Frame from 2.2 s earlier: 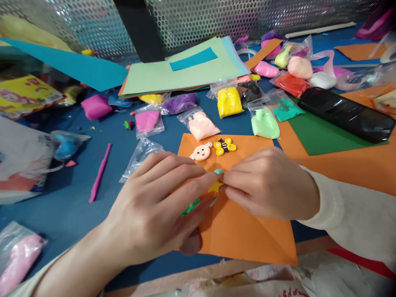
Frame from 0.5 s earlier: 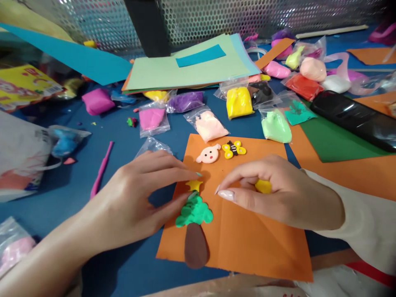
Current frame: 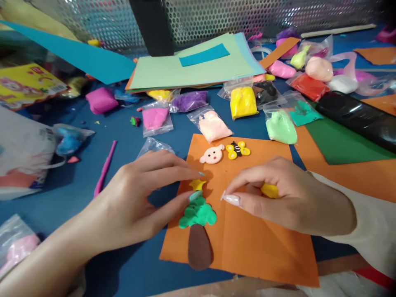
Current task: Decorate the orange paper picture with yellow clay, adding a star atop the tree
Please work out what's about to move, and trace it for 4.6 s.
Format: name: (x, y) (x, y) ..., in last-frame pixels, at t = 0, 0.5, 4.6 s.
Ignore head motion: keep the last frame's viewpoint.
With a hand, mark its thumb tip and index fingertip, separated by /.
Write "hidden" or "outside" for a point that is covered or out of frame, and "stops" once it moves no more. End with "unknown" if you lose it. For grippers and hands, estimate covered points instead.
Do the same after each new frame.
yellow clay star: (197, 185) (196, 182) (223, 203)
small yellow clay lump: (270, 191) (270, 191) (274, 199)
right hand: (226, 196)/(226, 206) (228, 199)/(227, 207) (241, 214)/(237, 220)

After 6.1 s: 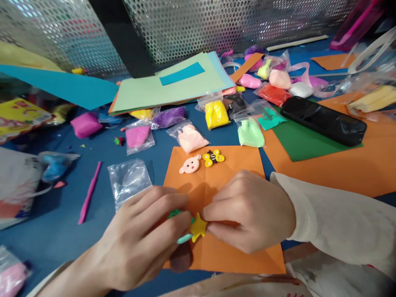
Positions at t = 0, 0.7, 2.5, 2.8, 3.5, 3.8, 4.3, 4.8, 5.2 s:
yellow clay star: (198, 227) (203, 234) (197, 221) (198, 232) (205, 243) (202, 236) (203, 227) (195, 207) (197, 206)
left hand: (176, 229)/(187, 225) (187, 243)/(193, 237) (186, 228)/(186, 216) (180, 240)/(186, 229) (191, 226)/(193, 242) (190, 227)/(191, 238) (190, 240)/(190, 228) (187, 217)/(184, 205) (192, 229)/(187, 210)
right hand: (209, 219)/(227, 225) (211, 226)/(228, 232) (210, 214)/(219, 222) (209, 221)/(221, 229) (216, 238)/(231, 241) (215, 227)/(230, 235) (212, 218)/(221, 226) (213, 203)/(205, 198) (208, 205)/(206, 206)

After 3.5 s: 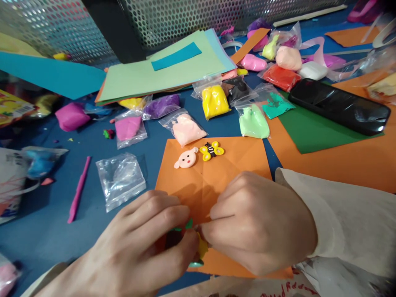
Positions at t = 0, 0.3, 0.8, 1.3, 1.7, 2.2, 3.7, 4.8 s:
yellow clay star: (202, 246) (198, 240) (200, 229) (190, 207) (192, 206) (194, 210) (194, 222) (187, 223)
left hand: (185, 229)/(188, 246) (182, 232)/(185, 241) (183, 245)/(184, 230) (181, 218)/(178, 205) (186, 233)/(180, 211) (176, 224)/(178, 210) (186, 240)/(188, 207) unknown
right hand: (215, 239)/(230, 242) (212, 228)/(230, 237) (210, 218)/(219, 226) (211, 202)/(201, 196) (204, 204)/(203, 205) (211, 204)/(212, 208) (210, 208)/(224, 219) (186, 267)/(189, 248)

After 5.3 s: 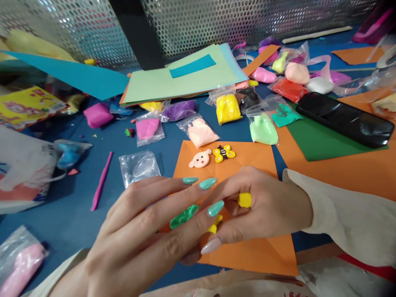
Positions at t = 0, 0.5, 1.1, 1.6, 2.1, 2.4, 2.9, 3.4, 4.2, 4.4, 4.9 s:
yellow clay star: (215, 223) (206, 207) (208, 207) (211, 213) (212, 226) (214, 239) (204, 230) (206, 209) (209, 235) (210, 248) (213, 255)
small yellow clay lump: (244, 200) (245, 196) (243, 195) (246, 196) (246, 202) (244, 209) (244, 208) (246, 195) (247, 204) (244, 210) (245, 212)
right hand: (203, 257)/(197, 234) (200, 234)/(237, 230) (197, 231)/(222, 233) (201, 240)/(202, 234) (206, 257)/(205, 255) (212, 257)/(227, 265) (203, 263)/(237, 261) (199, 233)/(220, 234) (207, 265)/(210, 261) (210, 280)/(215, 271) (211, 288)/(218, 268)

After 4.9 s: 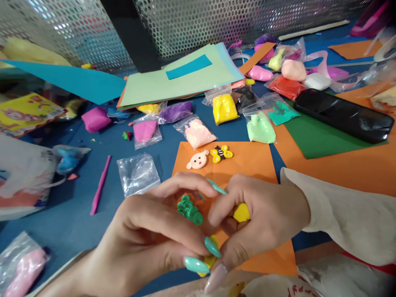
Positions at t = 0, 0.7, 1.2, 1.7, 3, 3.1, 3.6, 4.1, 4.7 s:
yellow clay star: (209, 257) (205, 219) (198, 219) (203, 215) (206, 216) (208, 217) (208, 221) (207, 219) (206, 204)
small yellow clay lump: (241, 213) (241, 199) (250, 198) hidden hidden hidden hidden hidden hidden
left hand: (195, 241)/(208, 265) (194, 240)/(192, 218) (183, 222)/(188, 219) (187, 227)/(190, 213) (193, 225)/(196, 214) (192, 224)/(196, 215) (201, 235)/(197, 218) (198, 228)/(198, 219) (184, 208)/(201, 200)
right hand: (208, 291)/(215, 270) (198, 250)/(217, 256) (221, 223)/(210, 215) (218, 205)/(219, 211) (219, 210)/(221, 217) (218, 212)/(217, 216) (220, 215)/(231, 222) (220, 214)/(220, 217) (218, 202)/(220, 205)

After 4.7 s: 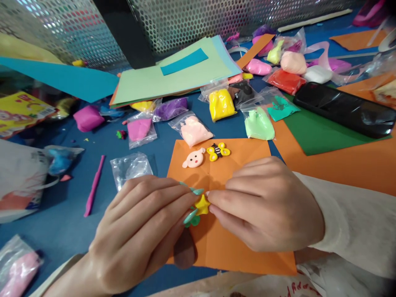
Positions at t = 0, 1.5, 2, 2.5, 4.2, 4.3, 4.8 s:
yellow clay star: (202, 205) (202, 223) (199, 227) (192, 236) (197, 213) stops
right hand: (214, 203)/(217, 205) (204, 209)/(211, 215) (204, 210)/(220, 216) (211, 226)/(184, 216) (213, 217)/(217, 226) (214, 222)/(225, 229) (212, 219)/(243, 224)

